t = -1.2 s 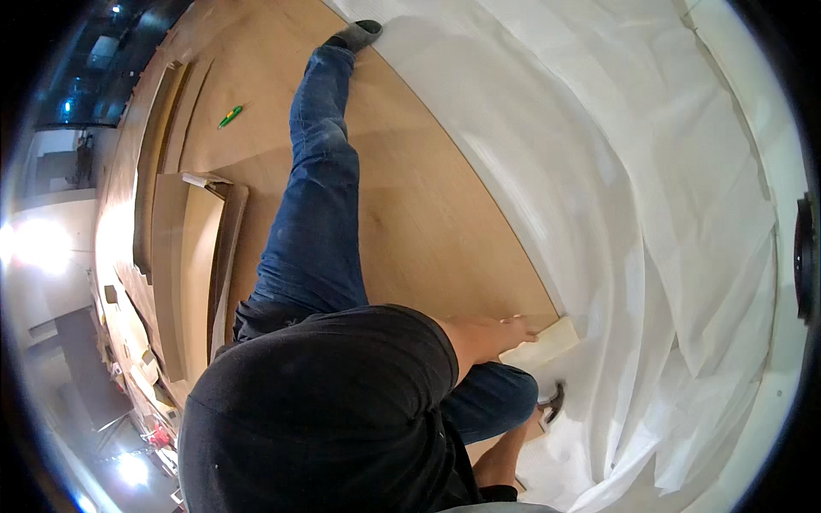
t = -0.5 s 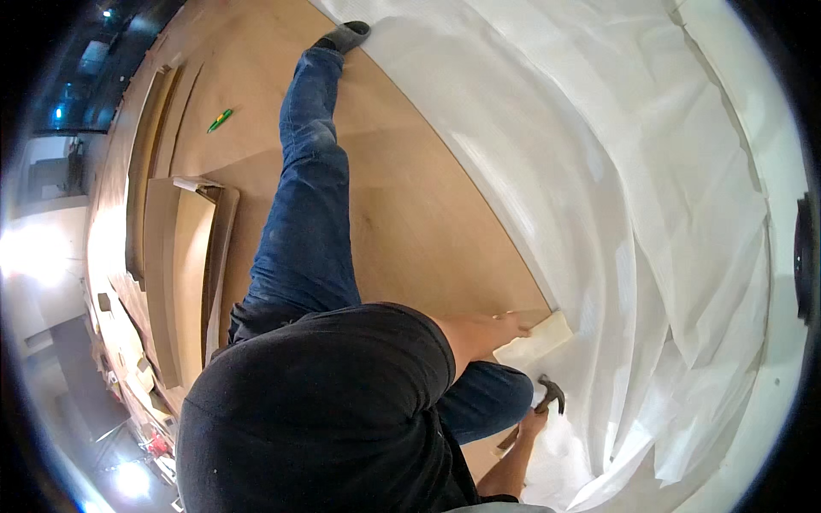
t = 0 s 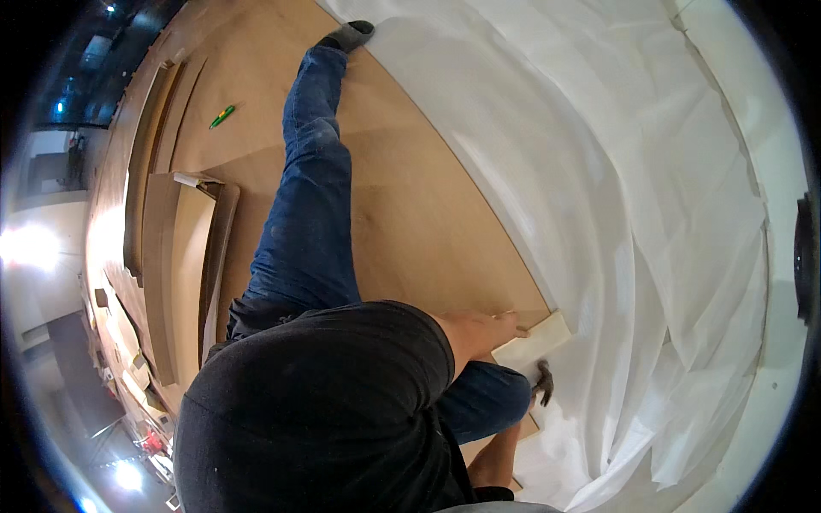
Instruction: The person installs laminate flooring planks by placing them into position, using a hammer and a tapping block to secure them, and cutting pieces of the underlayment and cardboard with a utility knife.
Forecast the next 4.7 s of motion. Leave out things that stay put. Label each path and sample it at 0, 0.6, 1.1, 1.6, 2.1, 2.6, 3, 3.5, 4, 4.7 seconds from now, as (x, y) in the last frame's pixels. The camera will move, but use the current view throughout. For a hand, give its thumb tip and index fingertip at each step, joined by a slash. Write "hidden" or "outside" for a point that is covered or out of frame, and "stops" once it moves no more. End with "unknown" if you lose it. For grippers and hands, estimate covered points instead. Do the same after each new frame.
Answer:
claw hammer: (538, 389) (539, 378) (481, 242) (403, 182) stops
white tapping block: (534, 341) (505, 206) stops
laminate flooring plank: (190, 273) (190, 273) (190, 273) (190, 273) (195, 273) (163, 244) (216, 183) outside outside (374, 28)
left hand: (514, 340)/(518, 335) (170, 143)/(176, 133) (217, 257)/(218, 249) (223, 232)/(205, 212) (230, 247)/(222, 222) (177, 226)/(180, 188) (166, 269)/(163, 252) (160, 88)/(159, 82) outside outside/(387, 5)
right hand: (523, 387)/(527, 388) (535, 348)/(540, 350) (486, 246)/(500, 242) (509, 235)/(517, 251) (492, 64)/(509, 70) (187, 161)/(168, 149) (219, 51)/(206, 52) unknown

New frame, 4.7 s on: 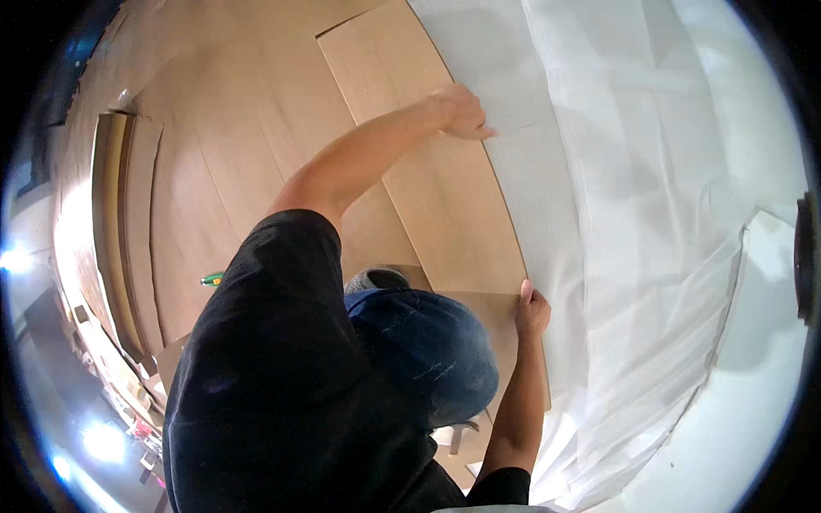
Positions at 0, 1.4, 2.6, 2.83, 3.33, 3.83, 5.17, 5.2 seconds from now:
claw hammer: (458, 433) (458, 433) (446, 448) (429, 380) (458, 319) (555, 260) (489, 168) (500, 183)
white tapping block: (446, 436) hidden (437, 433) (408, 351) (415, 164) (411, 169) (403, 160) (409, 164)
laminate flooring plank: (443, 205) (429, 252) (363, 259) stops
left hand: (495, 138)/(462, 130) (405, 82)/(386, 75) (414, 359)/(413, 345) (422, 308)/(430, 301) (400, 96)/(406, 95) (403, 105)/(406, 96) (398, 108)/(407, 93) (390, 109)/(400, 92)
right hand: (526, 282)/(525, 301) (508, 326)/(513, 330) (446, 440)/(456, 430) (425, 364)/(434, 351) (460, 328)/(474, 329) (547, 269)/(569, 273) (502, 200)/(511, 187) (507, 211)/(517, 197)

